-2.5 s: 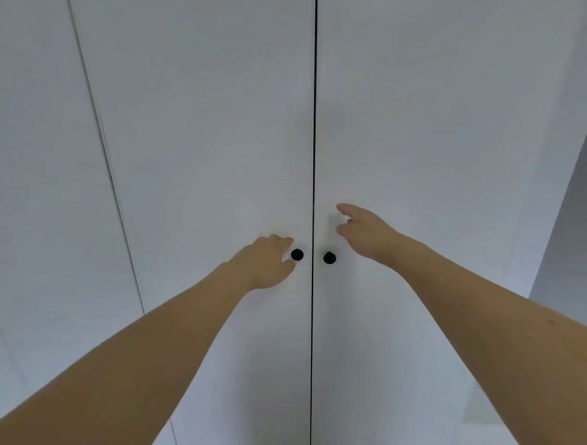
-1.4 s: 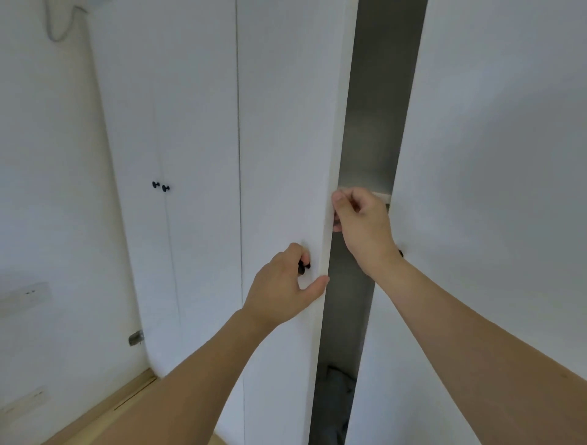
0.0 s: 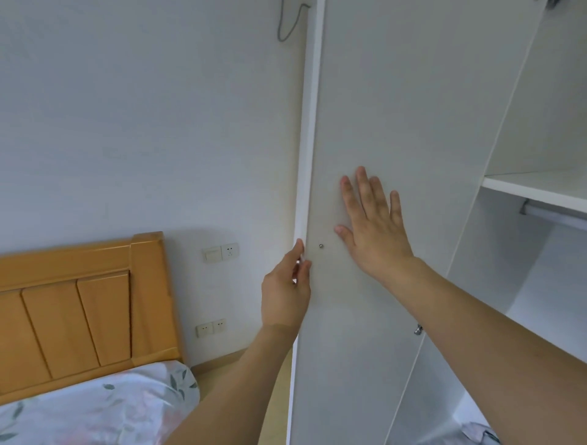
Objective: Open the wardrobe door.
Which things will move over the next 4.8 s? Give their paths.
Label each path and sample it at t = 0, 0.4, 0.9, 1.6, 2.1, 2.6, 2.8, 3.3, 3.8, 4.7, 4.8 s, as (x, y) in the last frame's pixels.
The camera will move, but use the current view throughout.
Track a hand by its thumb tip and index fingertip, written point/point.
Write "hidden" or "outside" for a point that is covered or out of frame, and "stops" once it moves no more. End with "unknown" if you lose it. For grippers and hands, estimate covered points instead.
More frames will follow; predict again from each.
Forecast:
white wardrobe door with black knob: (394, 211) (396, 220) (422, 233) stops
left hand: (304, 262)/(299, 241) (303, 262)/(297, 237) (438, 267)/(421, 230) outside outside outside outside outside unknown
right hand: (339, 223)/(351, 178) (340, 225)/(350, 183) (541, 231)/(549, 187) outside outside outside outside unknown

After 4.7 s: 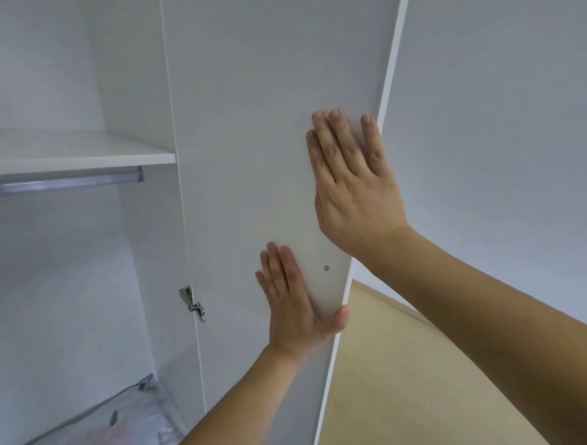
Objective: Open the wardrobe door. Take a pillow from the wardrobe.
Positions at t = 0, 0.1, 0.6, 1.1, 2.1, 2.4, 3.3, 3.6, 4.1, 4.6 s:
white wardrobe door with black knob: (271, 206) (267, 212) (193, 386) stops
floral pillow: (119, 422) (119, 422) (119, 422) (119, 422) (119, 422) outside outside outside outside outside
left hand: (352, 300)/(286, 248) (340, 303)/(282, 250) (95, 360)/(60, 332) outside outside outside outside outside outside outside
right hand: (324, 175)/(318, 123) (298, 189)/(293, 134) (114, 275)/(110, 232) (19, 419)/(20, 377) outside outside outside outside outside outside

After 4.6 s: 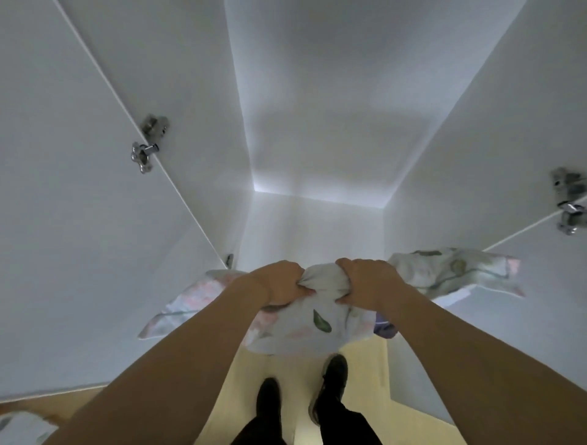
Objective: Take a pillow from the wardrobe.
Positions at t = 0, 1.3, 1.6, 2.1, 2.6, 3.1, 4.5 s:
white wardrobe door with black knob: (83, 229) outside (11, 223) (167, 143) (219, 57) (220, 7) (263, 59)
floral pillow: (326, 305) (289, 375) (313, 373) (366, 346) (397, 316) (392, 291) outside
left hand: (315, 291)/(299, 290) outside (65, 406)/(75, 426) (277, 312)/(253, 329) (320, 255)/(336, 201) (320, 217)/(350, 163) (502, 371)/(577, 347)
right hand: (336, 296)/(339, 265) (297, 357)/(293, 315) (301, 347)/(301, 331) (376, 329)/(376, 304) (414, 294)/(413, 275) (414, 273)/(416, 262) outside

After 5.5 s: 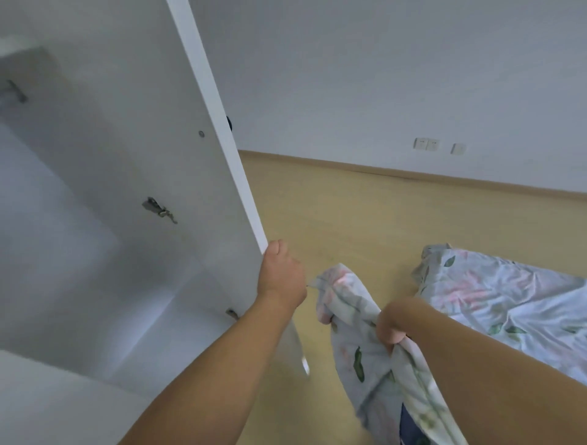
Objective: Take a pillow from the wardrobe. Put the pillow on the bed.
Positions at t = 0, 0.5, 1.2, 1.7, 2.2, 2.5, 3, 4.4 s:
white wardrobe door with black knob: (179, 165) (160, 212) (37, 238) (37, 223) (51, 217) (51, 217) (51, 217) hidden
floral pillow: (381, 367) (314, 377) (223, 392) (192, 379) (195, 355) (177, 354) outside hidden
left hand: (293, 271)/(289, 275) (240, 319)/(235, 315) (104, 349)/(74, 322) (74, 353)/(60, 320) (106, 344)/(89, 323) (160, 395)/(133, 367) outside unknown

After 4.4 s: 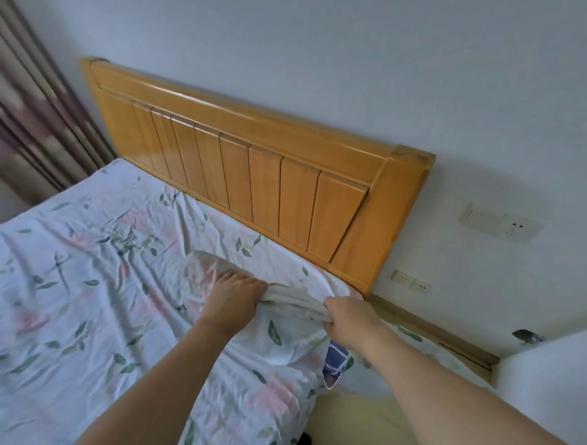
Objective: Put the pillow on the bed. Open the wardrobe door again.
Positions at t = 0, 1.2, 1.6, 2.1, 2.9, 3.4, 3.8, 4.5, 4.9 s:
floral pillow: (307, 330) (256, 293) (250, 288) (246, 287) (255, 275) (255, 275) hidden hidden hidden
left hand: (251, 295)/(264, 290) (204, 315)/(205, 314) (205, 309)/(206, 301) (224, 295)/(219, 285) (368, 262)/(369, 244) outside outside unknown
right hand: (324, 319)/(330, 317) (250, 340)/(249, 339) (245, 309)/(244, 305) (257, 301)/(255, 282) (411, 304)/(421, 280) outside outside outside outside

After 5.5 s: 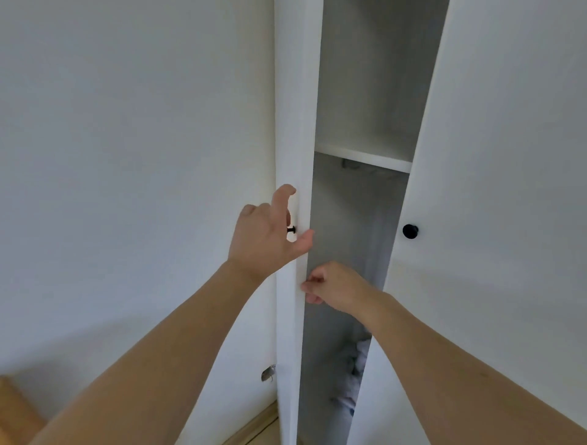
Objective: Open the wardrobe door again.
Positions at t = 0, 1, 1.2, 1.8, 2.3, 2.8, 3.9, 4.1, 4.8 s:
white wardrobe door with black knob: (293, 216) (212, 204) (204, 196) (194, 194) (188, 190) (188, 190) (188, 190) (188, 190) hidden
white wardrobe door with black knob: (495, 225) (495, 225) (495, 225) (495, 225) (495, 225) (495, 225) (479, 240) (465, 242) (439, 323)
left hand: (311, 230)/(288, 194) (161, 217)/(146, 182) (142, 210)/(129, 177) (127, 199)/(119, 174) (189, 210)/(176, 189) (298, 230)/(294, 210) (387, 253)/(389, 264) (379, 264)/(378, 270) (335, 352)/(346, 351)
right hand: (302, 284)/(309, 297) (207, 267)/(208, 222) (206, 257)/(197, 215) (206, 245)/(187, 210) (267, 224)/(261, 192) (377, 185)/(381, 149) (406, 172)/(406, 150) (397, 177)/(395, 150) (380, 233)/(373, 166)

